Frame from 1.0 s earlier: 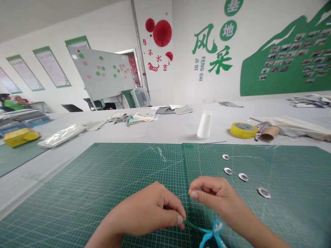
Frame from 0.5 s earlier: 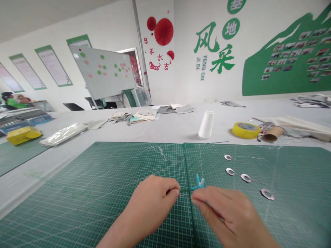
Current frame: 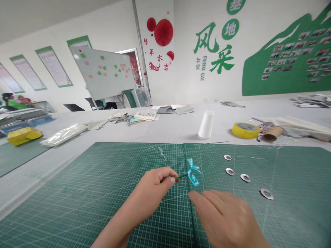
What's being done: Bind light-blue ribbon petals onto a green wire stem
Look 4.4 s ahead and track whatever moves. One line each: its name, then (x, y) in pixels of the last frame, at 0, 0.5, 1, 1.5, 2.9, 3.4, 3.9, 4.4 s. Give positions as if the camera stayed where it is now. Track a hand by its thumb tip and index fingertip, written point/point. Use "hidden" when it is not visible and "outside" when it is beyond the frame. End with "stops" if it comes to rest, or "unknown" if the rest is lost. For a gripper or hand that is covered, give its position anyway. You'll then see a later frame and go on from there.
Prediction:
light-blue ribbon flower on green wire stem: (191, 172) (196, 175) (189, 168) (195, 171) (197, 168) (198, 169) (204, 175) (207, 230)
left hand: (175, 179)/(179, 185) (184, 189)/(180, 191) (179, 177)/(177, 185) (183, 182)/(180, 191) (189, 185)/(185, 186) (187, 185)/(182, 186) (188, 191)/(184, 192) (174, 218)/(178, 227)
right hand: (199, 199)/(191, 201) (200, 195)/(196, 210) (198, 183)/(203, 179) (214, 176)/(208, 173) (192, 180)/(193, 192) (191, 184)/(191, 194) (189, 184)/(190, 192) (186, 197)/(193, 209)

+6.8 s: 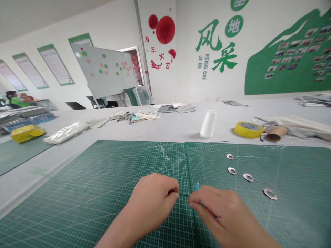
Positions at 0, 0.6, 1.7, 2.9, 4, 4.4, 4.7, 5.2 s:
light-blue ribbon flower on green wire stem: (197, 188) (195, 171) (211, 233) (195, 169) (197, 186) (196, 173) (196, 168) (202, 178)
left hand: (171, 193)/(173, 204) (175, 178)/(176, 186) (178, 222)/(183, 232) (180, 178)/(180, 185) (172, 189)/(173, 201) (175, 179)/(177, 190) (181, 178)/(182, 186) (187, 188)/(186, 193)
right hand: (195, 200)/(191, 212) (198, 198)/(188, 199) (193, 194)/(194, 205) (199, 193)/(191, 200) (198, 198)/(192, 210) (199, 197)/(190, 200) (200, 193)/(191, 196) (195, 185)/(195, 198)

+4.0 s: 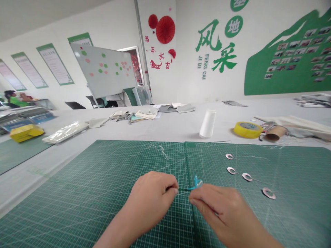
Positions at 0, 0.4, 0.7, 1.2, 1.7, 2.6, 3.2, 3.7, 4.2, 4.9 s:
light-blue ribbon flower on green wire stem: (196, 185) (195, 172) (196, 167) (201, 178) (216, 232) (195, 171) (202, 180) (210, 229) (198, 184) (194, 165)
left hand: (171, 188)/(173, 200) (175, 179)/(176, 189) (180, 177)/(181, 185) (186, 187)/(185, 192) (180, 221)/(186, 234) (175, 179)/(177, 190) (184, 186)/(183, 192) (176, 218)/(181, 232) (174, 188)/(174, 201) (180, 175)/(180, 183)
right hand: (197, 197)/(192, 209) (198, 196)/(189, 199) (199, 192)/(190, 195) (194, 184)/(194, 197) (194, 197)/(198, 208) (198, 198)/(190, 197) (197, 186)/(197, 200) (192, 196)/(194, 206) (196, 196)/(192, 208) (200, 190)/(193, 196)

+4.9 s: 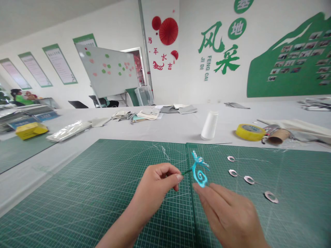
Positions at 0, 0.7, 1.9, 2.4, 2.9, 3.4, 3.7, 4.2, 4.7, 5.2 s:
light-blue ribbon flower on green wire stem: (197, 166) (213, 231) (194, 165) (218, 230) (201, 194) (194, 169) (196, 167) (217, 231) (199, 193) (193, 171)
left hand: (182, 176)/(182, 183) (179, 217)/(186, 231) (181, 177)/(181, 182) (187, 222)/(191, 231) (175, 194)/(175, 207) (176, 177)/(177, 187) (181, 178)/(181, 184) (186, 222)/(189, 229) (175, 194)/(176, 207) (175, 178)/(176, 187)
right hand: (202, 190)/(195, 196) (192, 194)/(195, 207) (202, 193)/(191, 192) (193, 193)/(195, 204) (199, 196)/(198, 208) (200, 197)/(191, 197) (201, 193)/(192, 198) (193, 195)/(195, 206) (201, 198)/(197, 210) (200, 202)/(190, 201)

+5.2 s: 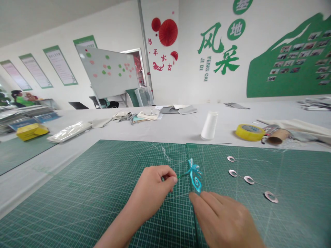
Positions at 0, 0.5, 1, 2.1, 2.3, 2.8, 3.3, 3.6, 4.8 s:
light-blue ribbon flower on green wire stem: (192, 172) (206, 189) (209, 226) (192, 167) (197, 172) (212, 231) (198, 195) (193, 175) (205, 215)
left hand: (175, 178)/(176, 187) (187, 195)/(187, 201) (178, 216)/(184, 229) (178, 176)/(178, 183) (183, 181)/(181, 188) (180, 222)/(184, 232) (174, 194)/(175, 207) (173, 182)/(174, 192) (178, 209)/(181, 221)
right hand: (199, 202)/(190, 201) (196, 192)/(198, 205) (195, 194)/(199, 205) (200, 193)/(192, 203) (197, 189)/(199, 205) (192, 194)/(195, 204) (197, 202)/(192, 212) (198, 203)/(192, 212) (197, 191)/(199, 204)

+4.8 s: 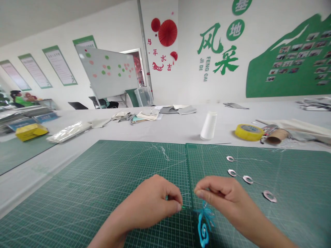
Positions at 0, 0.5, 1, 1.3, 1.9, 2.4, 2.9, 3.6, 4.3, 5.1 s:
light-blue ribbon flower on green wire stem: (203, 214) (194, 174) (192, 164) (190, 161) (204, 218) (196, 183) (191, 168) (192, 170) (193, 172) (196, 173)
left hand: (177, 208)/(180, 220) (174, 181)/(175, 191) (178, 174)/(178, 181) (178, 173)/(177, 178) (176, 211)/(177, 223) (173, 187)/(173, 199) (177, 179)/(181, 182) (183, 175)/(180, 186) (179, 177)/(176, 189) (185, 182)/(181, 192)
right hand: (196, 190)/(198, 203) (196, 201)/(191, 212) (198, 190)/(193, 199) (195, 187)/(192, 196) (193, 188)/(194, 197) (198, 200)/(190, 209) (198, 195)/(194, 205) (195, 185)/(196, 189) (209, 181)/(207, 185) (193, 188)/(199, 164)

